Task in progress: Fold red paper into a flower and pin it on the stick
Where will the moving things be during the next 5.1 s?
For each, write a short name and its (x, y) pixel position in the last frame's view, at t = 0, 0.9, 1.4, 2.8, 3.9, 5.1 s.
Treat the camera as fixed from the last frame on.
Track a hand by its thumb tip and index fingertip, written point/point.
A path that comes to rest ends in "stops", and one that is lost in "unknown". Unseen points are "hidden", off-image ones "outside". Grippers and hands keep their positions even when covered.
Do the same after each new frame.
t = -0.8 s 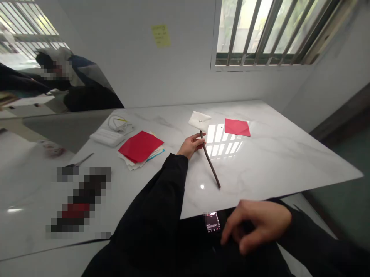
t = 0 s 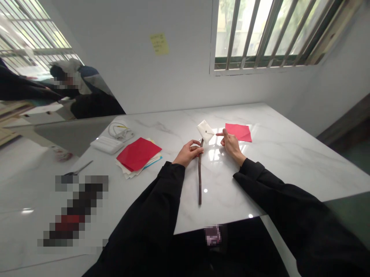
brown wooden stick: (200, 172) (199, 175) (198, 174) (195, 174) (195, 174) (210, 166)
white creased paper: (205, 132) (208, 132) (208, 132) (213, 134) (211, 132) (194, 125)
small metal pin: (206, 132) (208, 132) (208, 132) (214, 133) (211, 132) (194, 125)
right hand: (225, 128)/(217, 138) (221, 130)/(217, 135) (222, 131)/(218, 135) (225, 129)/(223, 145) (228, 127)/(225, 143) (203, 158)/(202, 165)

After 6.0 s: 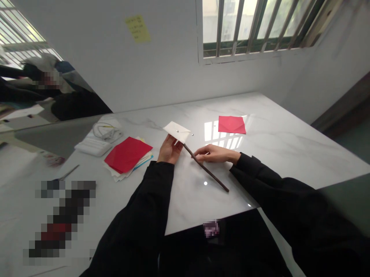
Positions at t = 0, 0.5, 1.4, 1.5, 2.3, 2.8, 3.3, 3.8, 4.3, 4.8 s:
brown wooden stick: (205, 168) (209, 172) (211, 177) (212, 177) (209, 179) (207, 182) (205, 184) (205, 184) (206, 184) (212, 178)
white creased paper: (177, 132) (182, 134) (186, 135) stops
small metal pin: (178, 131) (183, 134) (186, 135) stops
left hand: (177, 131)/(176, 131) (181, 132)/(182, 131) (185, 135)/(186, 131) (185, 135)/(186, 130) (185, 135)/(186, 129) (185, 136)/(185, 129) (185, 136)/(184, 131) stops
right hand: (195, 159)/(194, 161) (193, 133)/(192, 137) (192, 140)/(191, 139) stops

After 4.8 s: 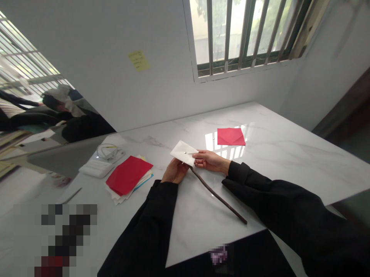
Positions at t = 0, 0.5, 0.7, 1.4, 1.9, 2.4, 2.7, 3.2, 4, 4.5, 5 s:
brown wooden stick: (215, 195) (207, 188) (202, 183) (208, 187) stops
white creased paper: (185, 152) (191, 148) (190, 150) (190, 155) (190, 155) (189, 154) (190, 155) (192, 156) stops
small metal pin: (186, 152) (191, 146) (190, 149) (191, 154) (190, 156) (191, 154) hidden hidden hidden hidden hidden
left hand: (185, 154)/(185, 148) (185, 155)/(184, 154) (174, 150)/(178, 150) (192, 156)/(189, 150) (191, 156)/(189, 152) (190, 153)/(189, 152) (190, 153)/(190, 153) (192, 153)/(192, 154) stops
right hand: (191, 157)/(191, 154) (197, 150)/(199, 149) (197, 149)/(198, 151) (196, 151)/(198, 154) (197, 147)/(198, 144) (193, 154)/(192, 153) (192, 156)/(191, 154) (191, 157)/(192, 156) (191, 157)/(192, 156) (191, 157)/(193, 156) (196, 150)/(196, 150)

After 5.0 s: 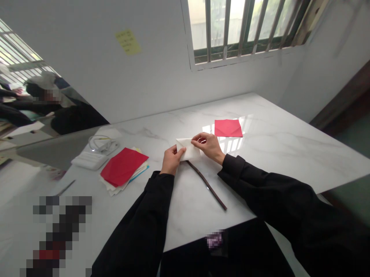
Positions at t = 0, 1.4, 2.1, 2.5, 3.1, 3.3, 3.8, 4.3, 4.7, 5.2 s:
white creased paper: (188, 149) (171, 144) (181, 145) (185, 142) (190, 143) (190, 143) (187, 138) (193, 143) (194, 145) (198, 141)
left hand: (188, 148)/(187, 145) (170, 144)/(169, 144) (177, 141)/(175, 141) (189, 149)/(184, 141) (187, 144)/(186, 143) (185, 144)/(187, 145) (179, 140)/(184, 147) (186, 143)/(186, 148) (185, 147)/(182, 137) (192, 150)/(191, 139)
right hand: (192, 142)/(192, 142) (213, 155)/(212, 157) (201, 137)/(200, 135) (195, 146)/(195, 134) (193, 148)/(198, 126) (193, 147)/(203, 119) (204, 136)/(201, 134) (205, 143)/(196, 131) (208, 137)/(202, 130) (210, 133)/(206, 129)

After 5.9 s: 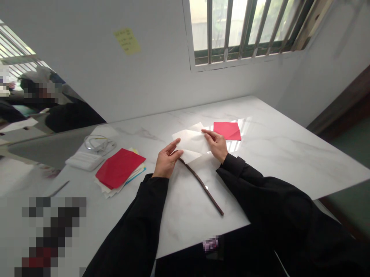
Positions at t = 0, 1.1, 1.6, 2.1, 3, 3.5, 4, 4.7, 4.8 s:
white creased paper: (191, 143) (181, 145) (150, 154) (122, 162) (121, 169) stops
red creased paper square: (227, 131) (227, 131) (227, 131) (227, 131) (230, 130) (229, 127) (204, 133) (174, 153) (175, 152)
left hand: (185, 151)/(180, 139) (173, 144)/(173, 139) unknown
right hand: (205, 134)/(202, 131) (197, 140)/(197, 130) (199, 139)/(197, 133) (212, 133)/(209, 131) (231, 134)/(236, 122) (239, 128)/(240, 117) (216, 128)/(219, 119) (195, 142)/(195, 146) (199, 156)/(201, 177)

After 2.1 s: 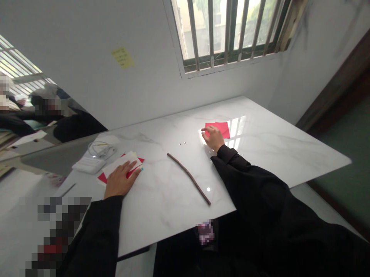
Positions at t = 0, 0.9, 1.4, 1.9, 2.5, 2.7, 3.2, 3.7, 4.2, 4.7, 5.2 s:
red creased paper square: (218, 130) (221, 129) (219, 127) (194, 134) (165, 153) (168, 153) (168, 152) (169, 153) (175, 150) (174, 152) (179, 151)
left hand: (138, 170)/(136, 162) (162, 151)/(164, 147) (161, 155)/(163, 149) (177, 156)/(179, 145) (164, 151)/(162, 150) (164, 151)/(162, 150) (164, 151)/(162, 149) (167, 150)/(166, 150) (169, 151)/(170, 148) (165, 150)/(166, 149) (169, 152)/(163, 145)
right hand: (203, 133)/(201, 132) (222, 133)/(226, 122) (228, 127)/(229, 117) (205, 129)/(208, 120) (183, 142)/(184, 146) (178, 152)/(184, 170) unknown

